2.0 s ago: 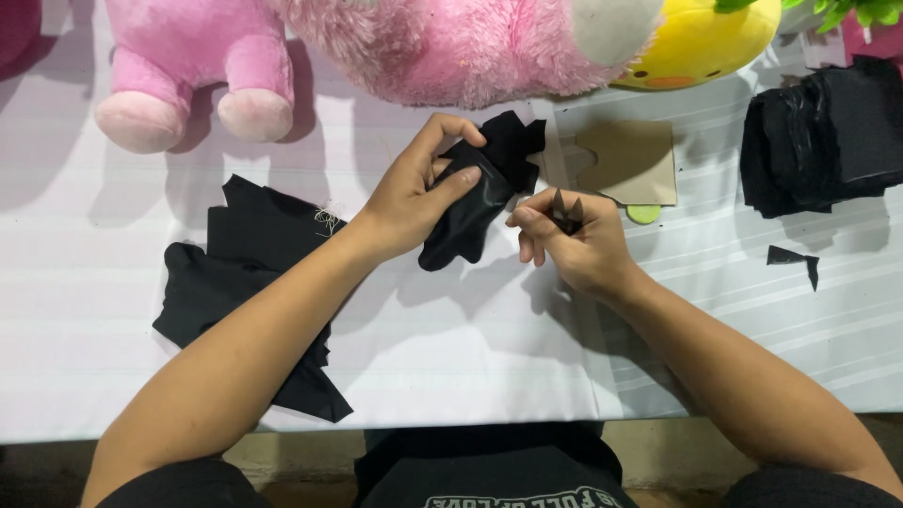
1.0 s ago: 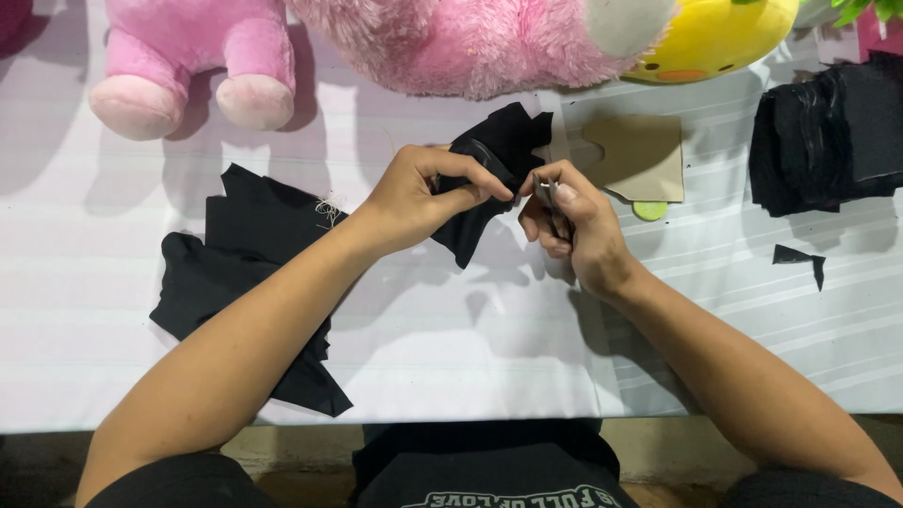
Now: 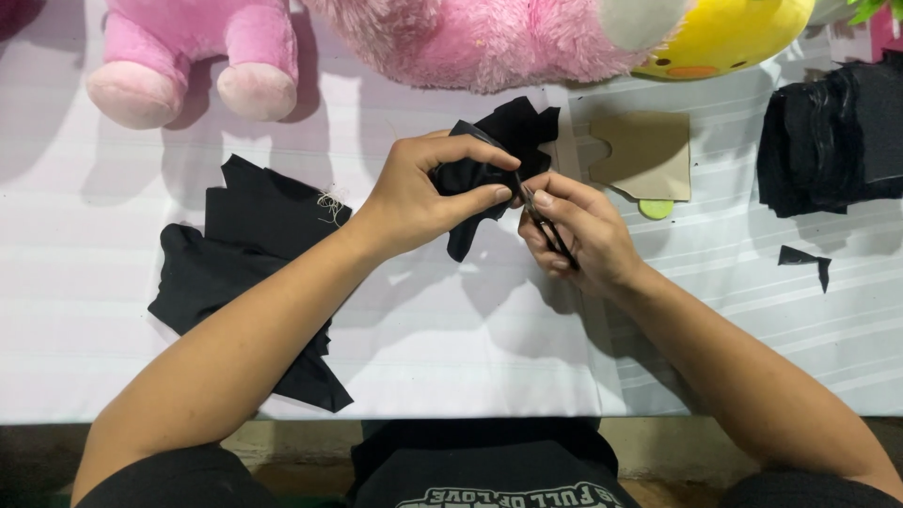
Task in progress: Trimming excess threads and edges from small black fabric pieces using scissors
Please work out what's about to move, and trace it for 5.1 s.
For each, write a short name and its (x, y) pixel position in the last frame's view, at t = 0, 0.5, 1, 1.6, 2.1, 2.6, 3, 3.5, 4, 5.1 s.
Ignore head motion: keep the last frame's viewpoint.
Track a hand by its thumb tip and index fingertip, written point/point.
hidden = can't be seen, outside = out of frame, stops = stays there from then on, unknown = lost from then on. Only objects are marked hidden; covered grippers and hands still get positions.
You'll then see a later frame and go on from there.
small black fabric piece: (474, 183) (473, 183) (476, 184) (478, 186) (477, 185) (478, 186) (479, 186) (479, 188) (480, 187) (491, 176)
black thread snips: (546, 226) (545, 227) (546, 227) (548, 229) (547, 227) (545, 224) (548, 226) (547, 225) (550, 221) (577, 191)
left hand: (503, 188)/(515, 160) (505, 190)/(517, 157) (504, 193)/(517, 162) (507, 199)/(518, 165) (508, 198)/(520, 164) (507, 197)/(518, 163) (508, 199)/(520, 165) (509, 201)/(519, 165) (509, 199)/(519, 163) (497, 190)/(511, 139)
right hand: (541, 194)/(513, 200) (542, 195)/(511, 201) (543, 192)/(515, 193) (543, 191)/(516, 192) (541, 189)/(516, 190) (546, 188)/(517, 189) (542, 191)/(518, 189) (542, 188)/(519, 189) (549, 187)/(525, 184) (544, 188)/(537, 190)

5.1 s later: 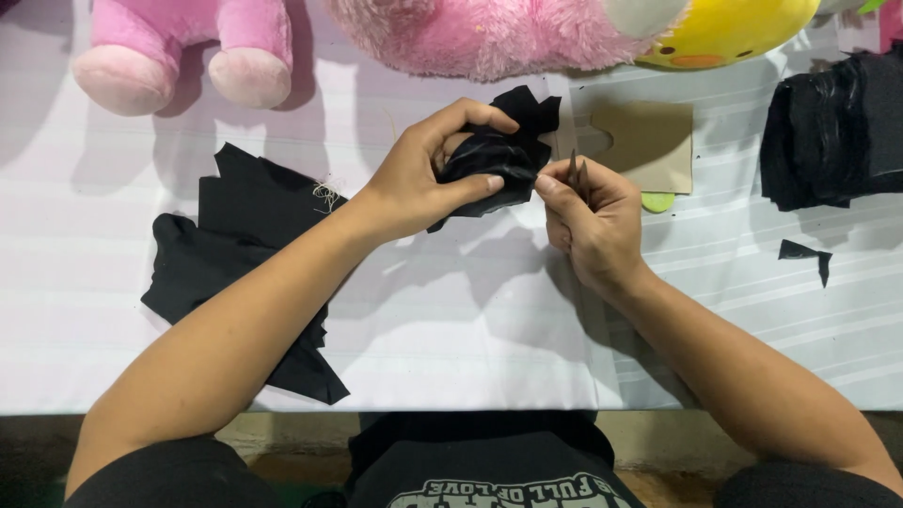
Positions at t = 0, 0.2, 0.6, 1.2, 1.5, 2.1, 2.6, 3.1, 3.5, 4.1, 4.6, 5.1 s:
small black fabric piece: (491, 165) (496, 178) (476, 170) (474, 164) (476, 164) (479, 174) (479, 175) (479, 174) (481, 183) (478, 181) (478, 180) (489, 173)
black thread snips: (578, 181) (578, 181) (564, 184) (545, 215) (543, 211) (544, 219) (545, 224) (544, 222) (562, 188) (561, 191) (574, 185) (562, 176)
left hand: (497, 179)/(511, 127) (494, 167)/(504, 158) (500, 176)/(519, 163) (495, 166)/(513, 137) (502, 175)/(519, 138) (505, 185)/(524, 148) (505, 189)/(523, 152) (504, 185)/(523, 147) (499, 197)/(529, 158) (487, 204)/(530, 130) (495, 186)/(503, 170) (479, 158)/(480, 159)
right hand: (544, 178)/(537, 180) (543, 179)/(535, 183) (531, 187)/(526, 196) (544, 183)/(511, 187) (544, 182)/(512, 190) (542, 183)/(512, 196) (541, 183)/(516, 200) (542, 183)/(518, 199) (532, 187)/(525, 197) (519, 197)/(517, 193) (529, 188)/(526, 186) (536, 182)/(527, 188)

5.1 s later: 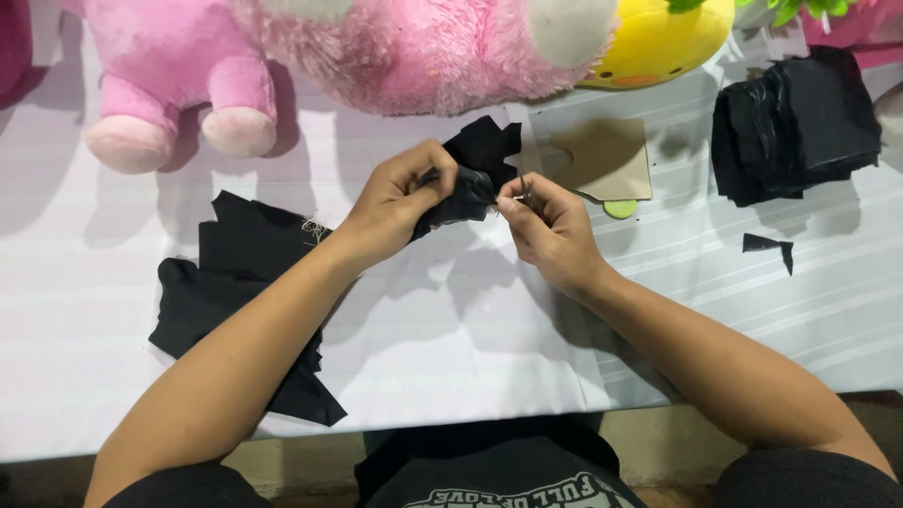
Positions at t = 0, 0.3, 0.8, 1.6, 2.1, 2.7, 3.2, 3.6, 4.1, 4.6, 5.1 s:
small black fabric piece: (460, 198) (457, 203) (477, 216) (481, 198) (480, 186) (475, 190) (475, 194) (471, 187) (470, 187) (469, 192) (471, 194)
black thread snips: (528, 195) (519, 199) (530, 200) (545, 193) (536, 191) (544, 195) (549, 193) (546, 192) (545, 210) (536, 222) (541, 226)
left hand: (449, 185)/(450, 186) (451, 197)/(470, 208) (476, 210)/(490, 225) (478, 196)/(504, 192) (481, 190)/(494, 180) (482, 188)/(498, 177) (472, 167)/(495, 165) (476, 183)/(499, 175) (480, 188)/(498, 166) (484, 197)/(501, 169) (488, 211)/(505, 174)
right hand: (504, 202)/(497, 208) (499, 206)/(493, 209) (503, 204)/(498, 196) (517, 187)/(508, 203) (506, 196)/(508, 214) (518, 190)/(507, 203) (521, 185)/(511, 197) (519, 186)/(508, 199) (542, 182)/(517, 186) (525, 205)/(502, 217) (523, 208)/(508, 216)

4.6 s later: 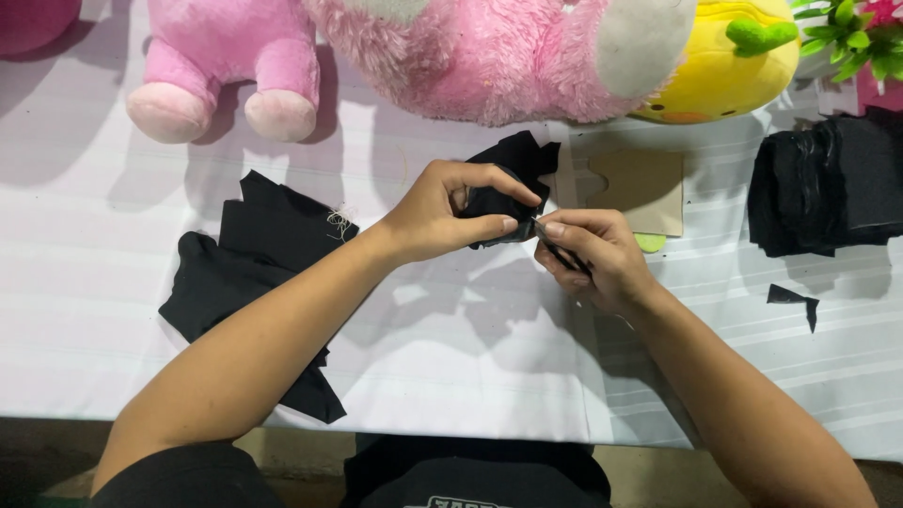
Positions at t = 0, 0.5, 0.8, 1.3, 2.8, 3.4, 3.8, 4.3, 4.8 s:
left hand: (514, 219)/(537, 193) (516, 232)/(540, 199) (516, 238)/(541, 200) (517, 243)/(542, 200) (516, 246)/(542, 203) (522, 246)/(545, 198) (524, 246)/(545, 199) (508, 205)/(535, 197) (497, 189)/(524, 184)
right hand: (553, 230)/(527, 239) (549, 232)/(532, 237) (549, 231)/(535, 241) (548, 229)/(562, 263) (544, 232)/(540, 254) (544, 227)/(556, 259) (543, 225)/(554, 260) (546, 226)/(533, 238) (544, 229)/(523, 224)

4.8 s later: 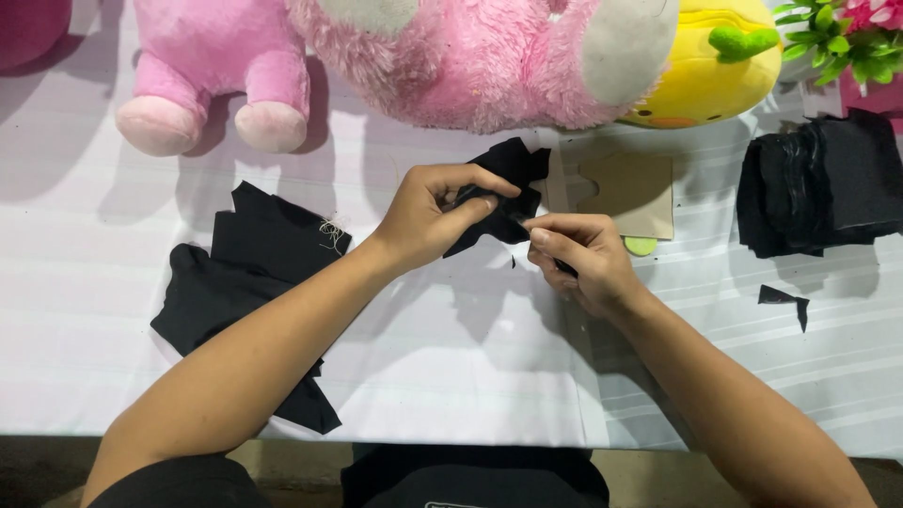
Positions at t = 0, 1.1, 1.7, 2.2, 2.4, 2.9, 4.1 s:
black thread snips: (553, 254) (609, 228) (563, 243) (559, 235) (557, 239) (556, 234) (556, 226)
left hand: (491, 196)/(517, 190) (476, 199)/(507, 206) (492, 200)/(521, 185) (504, 216)/(529, 187) (508, 220)/(532, 192) (504, 227)/(527, 201) (503, 209)/(525, 191)
right hand: (538, 234)/(518, 229) (620, 224)/(646, 233) (551, 226)/(538, 214) (546, 224)/(534, 221) (540, 229)/(530, 223) (544, 226)/(529, 226) (545, 221)/(529, 221)

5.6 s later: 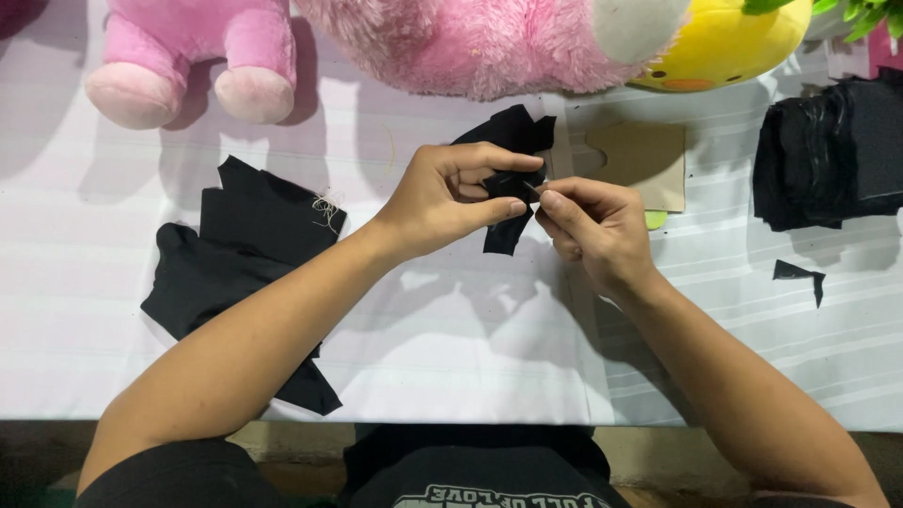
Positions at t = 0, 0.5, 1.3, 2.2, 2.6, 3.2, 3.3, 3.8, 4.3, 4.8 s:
black thread snips: (556, 199) (555, 200) (554, 202) (594, 183) (612, 182) (598, 184) (600, 185) (596, 182) (593, 180) (552, 209)
left hand: (522, 204)/(535, 159) (522, 208)/(538, 162) (517, 209)/(534, 164) (517, 222)/(540, 150) (518, 210)/(532, 147) (525, 215)/(533, 167) (527, 210)/(534, 180) (517, 192)/(513, 178) (501, 171)/(516, 169) (511, 178)/(525, 155)
right hand: (550, 194)/(532, 197) (547, 195)/(530, 198) (546, 195)/(532, 201) (552, 187)/(551, 194) (567, 172)/(564, 179) (562, 179)/(553, 185) (564, 179)/(552, 183) (561, 180)/(549, 183) (562, 176)/(548, 179) (563, 180)/(523, 214)

